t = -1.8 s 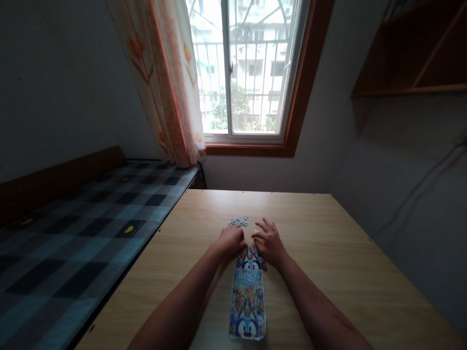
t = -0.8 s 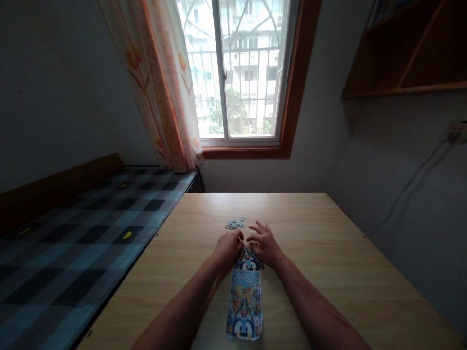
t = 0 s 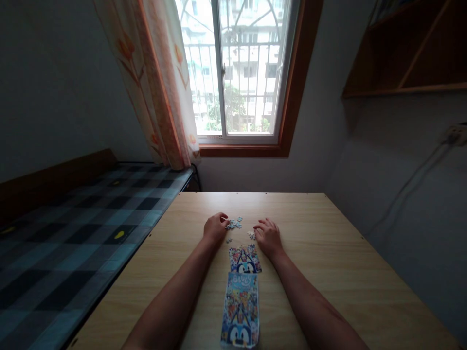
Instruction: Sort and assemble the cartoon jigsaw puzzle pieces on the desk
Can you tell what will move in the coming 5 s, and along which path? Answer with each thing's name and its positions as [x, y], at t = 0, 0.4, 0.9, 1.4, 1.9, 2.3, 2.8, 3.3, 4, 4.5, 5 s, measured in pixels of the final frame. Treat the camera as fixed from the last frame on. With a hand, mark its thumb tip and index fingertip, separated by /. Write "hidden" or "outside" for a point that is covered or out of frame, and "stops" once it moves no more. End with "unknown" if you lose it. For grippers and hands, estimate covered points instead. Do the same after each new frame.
small jigsaw piece: [228, 240] [228, 240] [229, 240] [228, 240] [228, 240] [227, 238] [225, 235] [229, 226] hidden hidden hidden
small jigsaw piece: [251, 234] [251, 234] [251, 234] [253, 232] [243, 223] [237, 222] hidden hidden hidden hidden hidden
small jigsaw piece: hidden hidden hidden hidden hidden hidden [251, 240] [252, 239] [252, 239] [251, 238] [241, 225]
left hand: [228, 221]/[227, 220] [226, 220]/[224, 222] [229, 241]/[230, 240] [227, 241]/[228, 242] [226, 242]/[229, 242] [224, 245]/[226, 245] [224, 239]/[226, 238] [227, 229]/[228, 229] [210, 219]/[212, 217] stops
right hand: [257, 231]/[254, 229] [258, 229]/[255, 227] [252, 234]/[250, 233] [254, 232]/[253, 233] [244, 224]/[243, 224] [237, 220]/[238, 220] [250, 225]/[249, 226] [257, 240]/[254, 239] [255, 240]/[252, 236] [253, 239]/[251, 241] [241, 226]/[242, 228]

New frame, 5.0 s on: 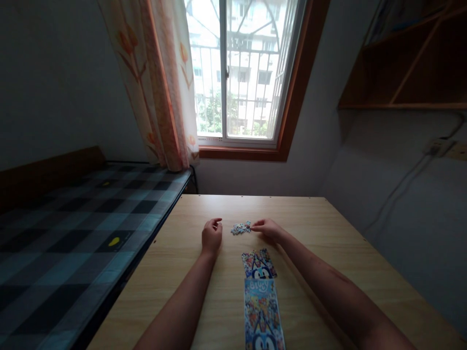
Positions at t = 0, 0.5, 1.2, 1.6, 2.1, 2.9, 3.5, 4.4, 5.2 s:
small jigsaw piece: [221, 222] [223, 224] [239, 238] [244, 243] [248, 245] [251, 245] [251, 247] hidden hidden
left hand: [219, 224]/[221, 220] [220, 226]/[224, 224] [239, 240]/[239, 243] [244, 246]/[246, 244] [247, 248]/[249, 244] [250, 248]/[249, 246] [248, 249]/[249, 245] [234, 233]/[233, 231] [232, 232]/[234, 230]
right hand: [251, 230]/[251, 231] [263, 232]/[260, 230] [260, 257]/[257, 251] [263, 257]/[261, 252] [262, 256]/[260, 251] [259, 254]/[256, 250] stops

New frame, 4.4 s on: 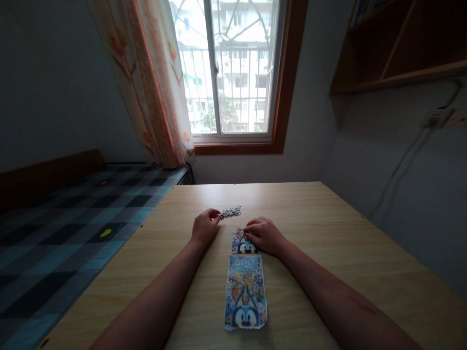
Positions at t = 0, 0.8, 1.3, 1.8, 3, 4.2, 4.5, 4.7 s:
small jigsaw piece: [221, 216] [221, 215] [240, 228] stops
left hand: [220, 216]/[220, 215] [219, 215]/[221, 214] [241, 233]/[240, 228] stops
right hand: [247, 235]/[242, 233] [247, 233]/[242, 232] [254, 221]/[250, 218] [262, 219]/[256, 217] [259, 223]/[256, 225] stops

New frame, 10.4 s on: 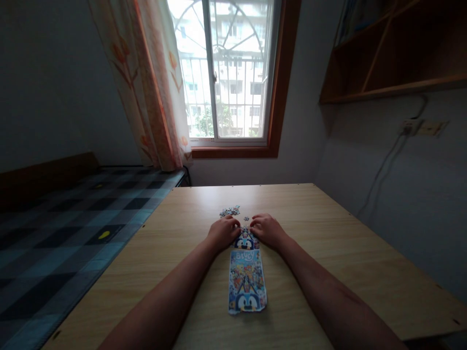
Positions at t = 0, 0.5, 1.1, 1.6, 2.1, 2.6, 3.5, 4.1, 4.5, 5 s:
left hand: [239, 230]/[240, 228] [239, 230]/[240, 226] [239, 228]/[240, 226] [237, 227]/[239, 228] [237, 225]/[238, 227] [237, 225]/[238, 227] [225, 219]/[225, 222] [231, 224]/[239, 223] [228, 220]/[235, 218] [213, 213]/[219, 211]
right hand: [251, 229]/[250, 229] [251, 228]/[250, 229] [250, 226]/[248, 227] [251, 223]/[246, 223] [251, 225]/[245, 222] [246, 227]/[242, 225] [247, 222]/[243, 223] [254, 213]/[252, 224] [252, 216]/[247, 223] [247, 221]/[241, 220]

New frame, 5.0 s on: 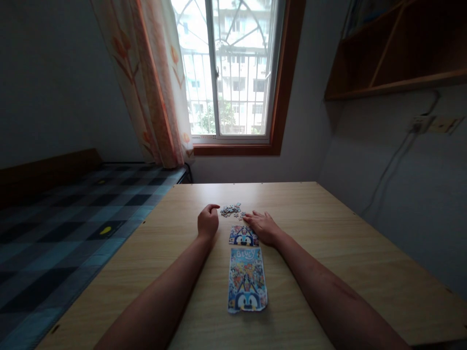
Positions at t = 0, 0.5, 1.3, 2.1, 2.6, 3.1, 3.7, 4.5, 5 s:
small jigsaw piece: hidden hidden [222, 213] [231, 224] [231, 223] [233, 226] [228, 222] [226, 220] [235, 222]
left hand: [213, 210]/[219, 208] [215, 211]/[221, 209] [219, 213]/[224, 213] [238, 234]/[233, 229] [237, 234]/[233, 226] [233, 228]/[232, 229] [227, 223]/[229, 224] [223, 222]/[228, 222] [233, 224]/[236, 221]
right hand: [248, 219]/[242, 218] [246, 222]/[240, 221] [249, 219]/[247, 216] [255, 228]/[253, 217] [251, 232]/[246, 223] [251, 232]/[249, 227] stops

